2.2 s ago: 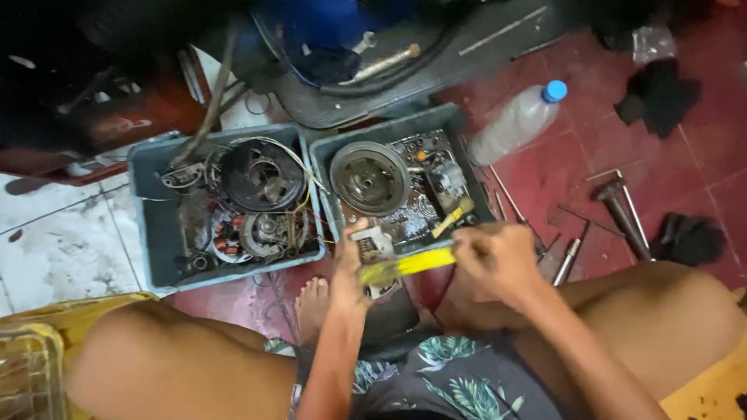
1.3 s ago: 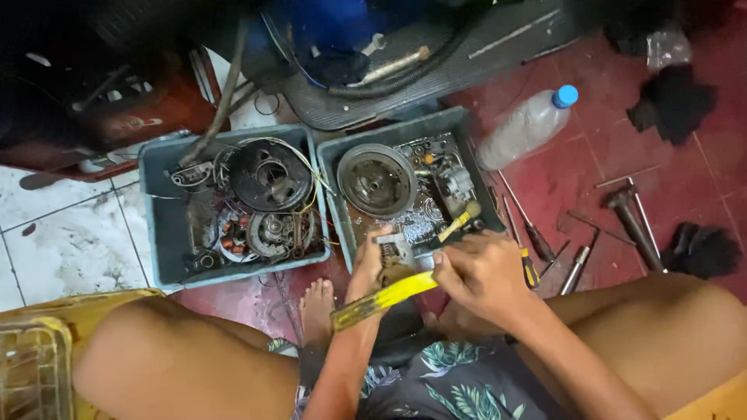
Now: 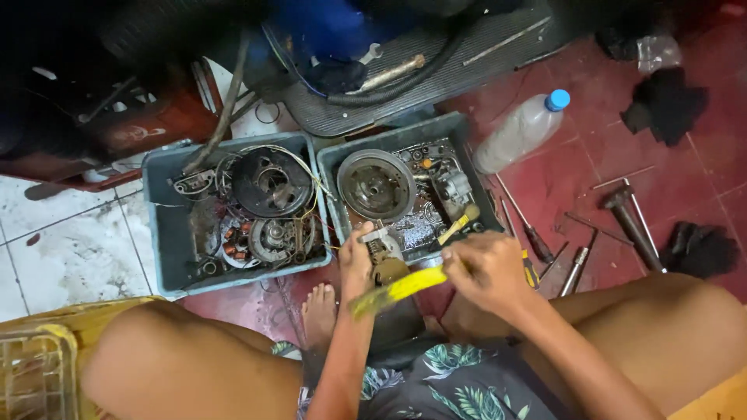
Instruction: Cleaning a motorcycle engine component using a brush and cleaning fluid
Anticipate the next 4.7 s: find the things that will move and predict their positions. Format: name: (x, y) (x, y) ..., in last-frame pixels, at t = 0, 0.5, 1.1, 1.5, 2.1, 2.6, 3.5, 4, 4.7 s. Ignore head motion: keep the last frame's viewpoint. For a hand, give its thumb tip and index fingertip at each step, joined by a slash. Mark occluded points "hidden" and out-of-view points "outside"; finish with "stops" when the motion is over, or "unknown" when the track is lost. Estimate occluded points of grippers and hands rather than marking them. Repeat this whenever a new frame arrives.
small metal engine cover: (385, 257) (363, 259) (368, 247) (376, 252) (387, 246) (389, 230) stops
yellow wire brush: (403, 288) (440, 244) (490, 208) (488, 177) (484, 161) stops
plastic bottle with blue cap: (521, 133) (521, 133) (521, 133) (521, 133) (521, 133) (519, 129) (527, 177) (540, 209) (582, 215)
left hand: (366, 225)/(374, 232) (342, 217)/(365, 232) (337, 221)/(369, 224) (351, 226)/(372, 231) (361, 227)/(385, 225) (360, 210)/(398, 209) (355, 207)/(392, 194) (351, 214)/(384, 198) (356, 215)/(380, 206)
right hand: (446, 257)/(457, 271) (482, 220)/(489, 238) (491, 221)/(490, 218) (481, 189)/(482, 181) (487, 174)/(526, 172) (497, 138)/(524, 128) (511, 204)/(520, 173) (506, 245)/(476, 200) (522, 239)/(483, 207)

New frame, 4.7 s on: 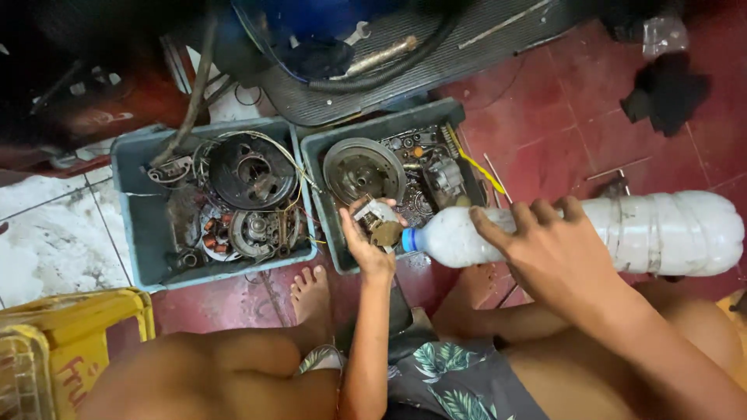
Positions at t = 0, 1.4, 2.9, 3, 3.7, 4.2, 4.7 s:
small metal engine cover: (379, 224) (383, 219) (402, 217) (401, 215) (394, 216) (388, 217) (375, 220)
plastic bottle with blue cap: (584, 234) (597, 233) (614, 239) (616, 235) (610, 245) (562, 108) (536, 124)
left hand: (343, 211)/(369, 201) (359, 207)/(375, 197) (383, 204)/(398, 199) (381, 202)/(388, 194) (370, 205)/(381, 194) (356, 204)/(382, 194) (341, 209)/(376, 201)
right hand: (516, 244)/(476, 209) (528, 232)/(489, 205) (538, 244)/(506, 206) (541, 237)/(502, 194) (544, 238)/(505, 203) (536, 123)/(582, 93) (507, 155)/(555, 151)

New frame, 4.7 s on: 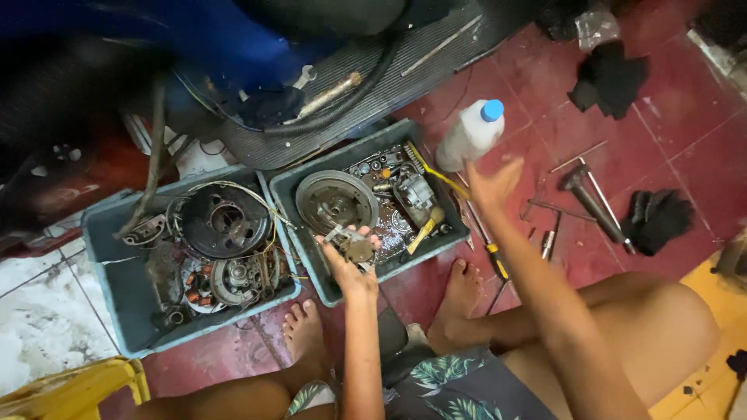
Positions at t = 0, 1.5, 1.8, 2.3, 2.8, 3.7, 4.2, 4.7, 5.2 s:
small metal engine cover: (353, 247) (362, 255) (363, 255) (374, 264) (374, 266) (371, 252) (370, 252) (371, 249) (370, 245)
paintbrush with black-tipped handle: (423, 233) (414, 278) (430, 269) (438, 279) (433, 284) (442, 268) (436, 275) (433, 283) (425, 291)
left hand: (317, 243)/(351, 229) (335, 233)/(368, 234) (339, 233)/(372, 235) (350, 239)/(395, 251) (351, 229)/(386, 239) (359, 236)/(384, 232) (349, 233)/(375, 226) (352, 232)/(382, 218) (338, 237)/(361, 214)
right hand: (468, 163)/(511, 153) (416, 278)/(415, 278) (416, 267)/(426, 270) (437, 273)/(425, 275) (438, 278)/(427, 284) (439, 258)/(431, 267) (431, 265)/(429, 277) (435, 276)/(434, 280) (422, 288)/(423, 292)

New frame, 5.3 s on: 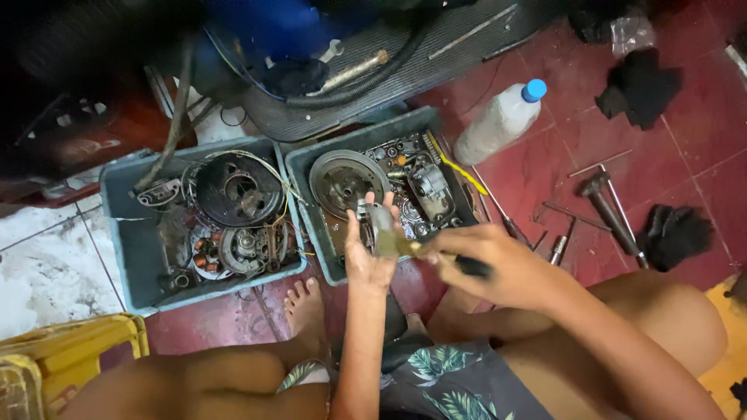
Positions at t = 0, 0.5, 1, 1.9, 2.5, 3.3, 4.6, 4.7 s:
small metal engine cover: (378, 228) (373, 231) (383, 237) (392, 246) (392, 240) stops
paintbrush with black-tipped handle: (434, 254) (439, 257) (444, 225) (466, 228) (467, 227) (463, 230) (462, 234) (464, 218)
left hand: (351, 216)/(374, 198) (346, 212)/(370, 199) (361, 212)/(384, 208) (375, 216)/(403, 228) (371, 212)/(403, 222) (372, 210)/(402, 222) (380, 218)/(396, 211) (382, 219)/(390, 208)
right hand: (429, 264)/(428, 266) (427, 264)/(434, 268) (442, 237)/(434, 233) (457, 228)/(460, 237) (462, 230)/(460, 232) (452, 228)/(443, 233) (452, 243)/(447, 245) (455, 221)/(447, 226)

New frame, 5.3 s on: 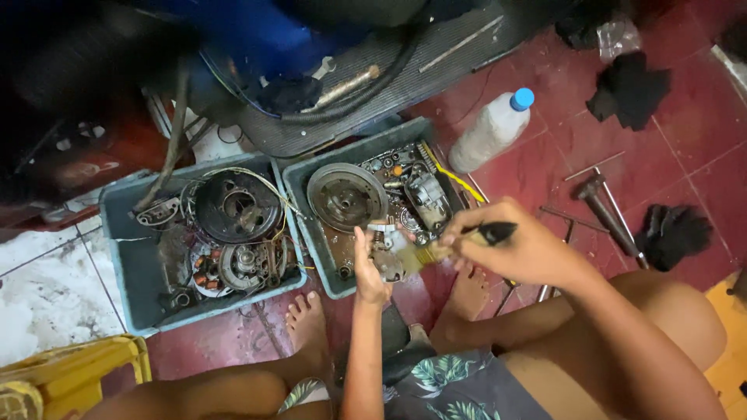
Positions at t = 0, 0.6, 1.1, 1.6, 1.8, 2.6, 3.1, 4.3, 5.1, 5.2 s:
small metal engine cover: (390, 251) (387, 248) (384, 249) (386, 243) (385, 244) (387, 245) (382, 244) (376, 245) (383, 246) (385, 246)
paintbrush with black-tipped handle: (455, 244) (451, 244) (451, 249) (452, 242) (444, 258) (437, 263) (441, 249) (443, 245) (453, 266) (445, 258)
left hand: (357, 231)/(387, 222) (351, 229)/(390, 220) (357, 226)/(391, 220) (365, 225)/(383, 212) (366, 226)/(379, 212) (361, 227)/(371, 215) (367, 229)/(375, 213) (353, 226)/(384, 222) (362, 226)/(396, 219) (364, 226)/(396, 221)
right hand: (452, 252)/(443, 259) (451, 253)/(447, 262) (448, 251)/(444, 265) (440, 242)/(435, 245) (433, 263)/(434, 265) (429, 274)/(428, 277) (435, 264)/(443, 264) (442, 277)/(447, 267) (453, 288)/(443, 278) (451, 284)/(438, 267)

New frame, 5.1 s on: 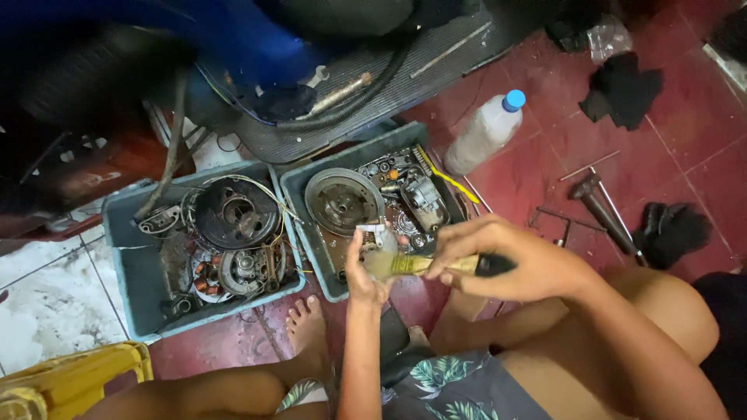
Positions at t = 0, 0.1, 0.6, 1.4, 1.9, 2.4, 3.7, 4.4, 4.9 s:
paintbrush with black-tipped handle: (440, 265) (433, 258) (428, 258) (442, 250) (429, 262) (424, 262) (430, 234) (432, 239) (436, 231)
left hand: (356, 230)/(390, 223) (359, 231)/(391, 225) (349, 231)/(362, 226) (351, 233)/(363, 222) (337, 236)/(357, 220) (340, 234)/(356, 226) (354, 228)/(367, 231) (361, 226)/(380, 224) (360, 228)/(380, 227)
right hand: (440, 286)/(431, 277) (440, 283)/(427, 267) (425, 278)/(434, 283) (434, 272)/(444, 270) (427, 291)/(436, 287) (422, 282)/(423, 282) (423, 250)/(429, 250) (427, 253)/(425, 249) (428, 249)/(434, 244)

